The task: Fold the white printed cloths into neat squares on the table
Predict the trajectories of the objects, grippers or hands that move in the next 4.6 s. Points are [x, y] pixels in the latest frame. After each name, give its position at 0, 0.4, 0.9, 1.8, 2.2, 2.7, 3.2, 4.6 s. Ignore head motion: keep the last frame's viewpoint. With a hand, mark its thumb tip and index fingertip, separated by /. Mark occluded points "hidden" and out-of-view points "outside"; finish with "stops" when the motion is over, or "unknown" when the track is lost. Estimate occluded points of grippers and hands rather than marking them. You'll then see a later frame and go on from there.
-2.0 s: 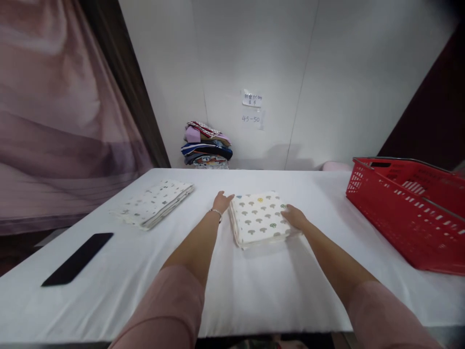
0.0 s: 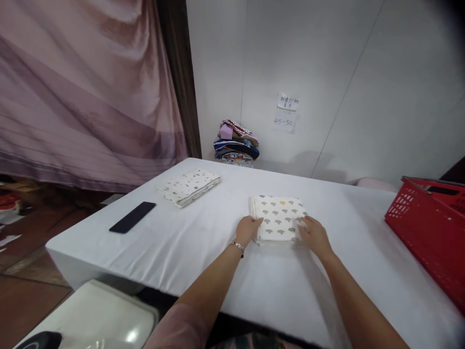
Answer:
left hand: [261, 219]/[257, 227] [256, 222]/[255, 225] [255, 212]/[254, 214] [255, 208]/[252, 209] [254, 204]/[252, 205] [255, 200]/[253, 202] [257, 198]/[254, 201] [259, 224]/[256, 218]
right hand: [300, 225]/[299, 219] [315, 229]/[315, 226] [318, 229]/[317, 226] [315, 229]/[315, 225] [315, 229]/[315, 225] [314, 229]/[314, 224] [314, 228]/[314, 224] [317, 232]/[317, 223]

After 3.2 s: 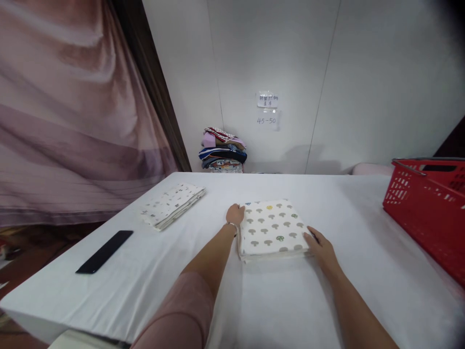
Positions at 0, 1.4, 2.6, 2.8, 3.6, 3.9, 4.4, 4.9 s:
folded white cloth with gray tree print: [273, 229] [274, 227] [276, 227] [275, 227] [287, 236] stops
left hand: [243, 207]/[241, 211] [247, 238]/[243, 231] [261, 250]/[260, 237] [261, 251]/[261, 238] [256, 247]/[260, 241] [239, 219]/[238, 211] [242, 215]/[248, 211] [242, 216]/[247, 211]
right hand: [306, 234]/[307, 227] [310, 237]/[309, 226] [312, 232]/[311, 227] [309, 236]/[310, 223] [280, 259]/[274, 250] stops

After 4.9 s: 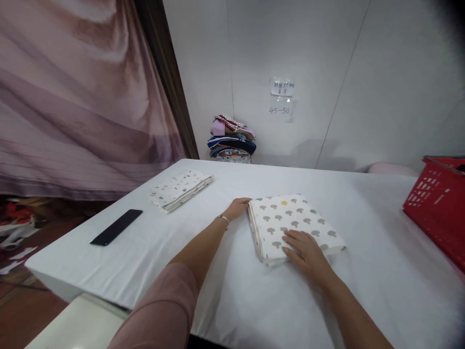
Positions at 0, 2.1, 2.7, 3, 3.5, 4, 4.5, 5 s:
right hand: [287, 249]/[281, 240] [287, 247]/[282, 239] [287, 247]/[282, 239] [287, 247]/[282, 239] [287, 247]/[282, 239] [286, 245]/[281, 237] [288, 248]/[282, 238] [262, 223]/[262, 215]

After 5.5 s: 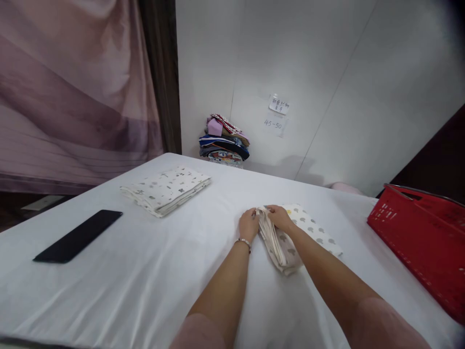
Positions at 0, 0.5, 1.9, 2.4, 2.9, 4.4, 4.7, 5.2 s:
folded white cloth with gray tree print: [297, 236] [298, 236] [298, 234] [293, 235] [294, 225] stops
left hand: [258, 215]/[258, 210] [262, 215]/[263, 216] [260, 215]/[260, 207] [264, 214]/[261, 211] [261, 216]/[262, 220] [258, 227]/[263, 224] stops
right hand: [270, 215]/[263, 210] [266, 215]/[261, 211] [300, 287]/[290, 265] [320, 240]/[331, 236] [309, 232]/[304, 225] [271, 229]/[269, 230] stops

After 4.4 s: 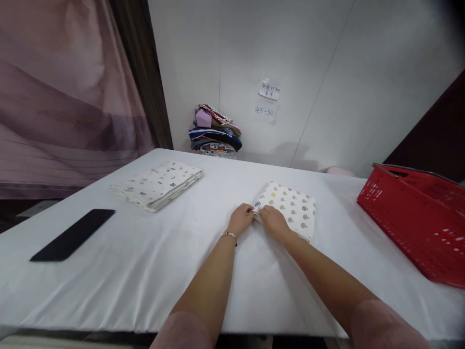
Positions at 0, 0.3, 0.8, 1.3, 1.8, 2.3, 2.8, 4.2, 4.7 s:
folded white cloth with gray tree print: [286, 208] [286, 209] [286, 208] [284, 209] [285, 209] [283, 210] [284, 210] [284, 208] [292, 216]
left hand: [251, 214]/[255, 211] [253, 214]/[256, 211] [252, 214]/[253, 212] [249, 213]/[251, 212] [253, 214]/[260, 213] [255, 214]/[260, 215] [256, 216]/[260, 215] [258, 211]/[259, 215] [281, 235]/[281, 240]
right hand: [262, 215]/[260, 216] [262, 214]/[260, 215] [261, 214]/[259, 215] [260, 221]/[257, 217] [261, 223]/[255, 217] [310, 250]/[299, 241] [301, 236]/[296, 235] [294, 237]/[284, 227] [318, 241]/[307, 233]

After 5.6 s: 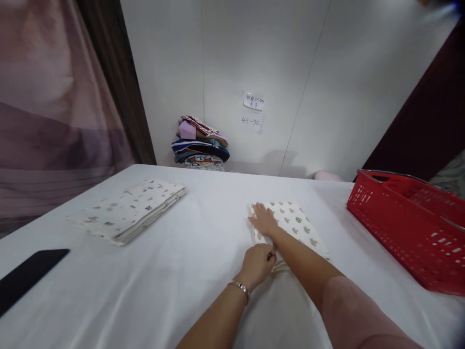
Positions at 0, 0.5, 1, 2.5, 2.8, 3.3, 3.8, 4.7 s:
folded white cloth with gray tree print: [287, 232] [283, 234] [284, 234] [287, 233] [281, 232] [287, 231] [275, 232] [273, 243]
left hand: [272, 258]/[275, 261] [270, 259]/[272, 261] [270, 258]/[273, 262] [272, 257]/[274, 261] [271, 257]/[274, 262] [268, 246]/[259, 233] [248, 239]/[238, 224] [253, 270]/[253, 263]
right hand: [250, 217]/[254, 206] [279, 211]/[282, 203] [283, 214]/[284, 206] [270, 238]/[270, 225] [295, 237]/[296, 224] [311, 236]/[318, 230] unknown

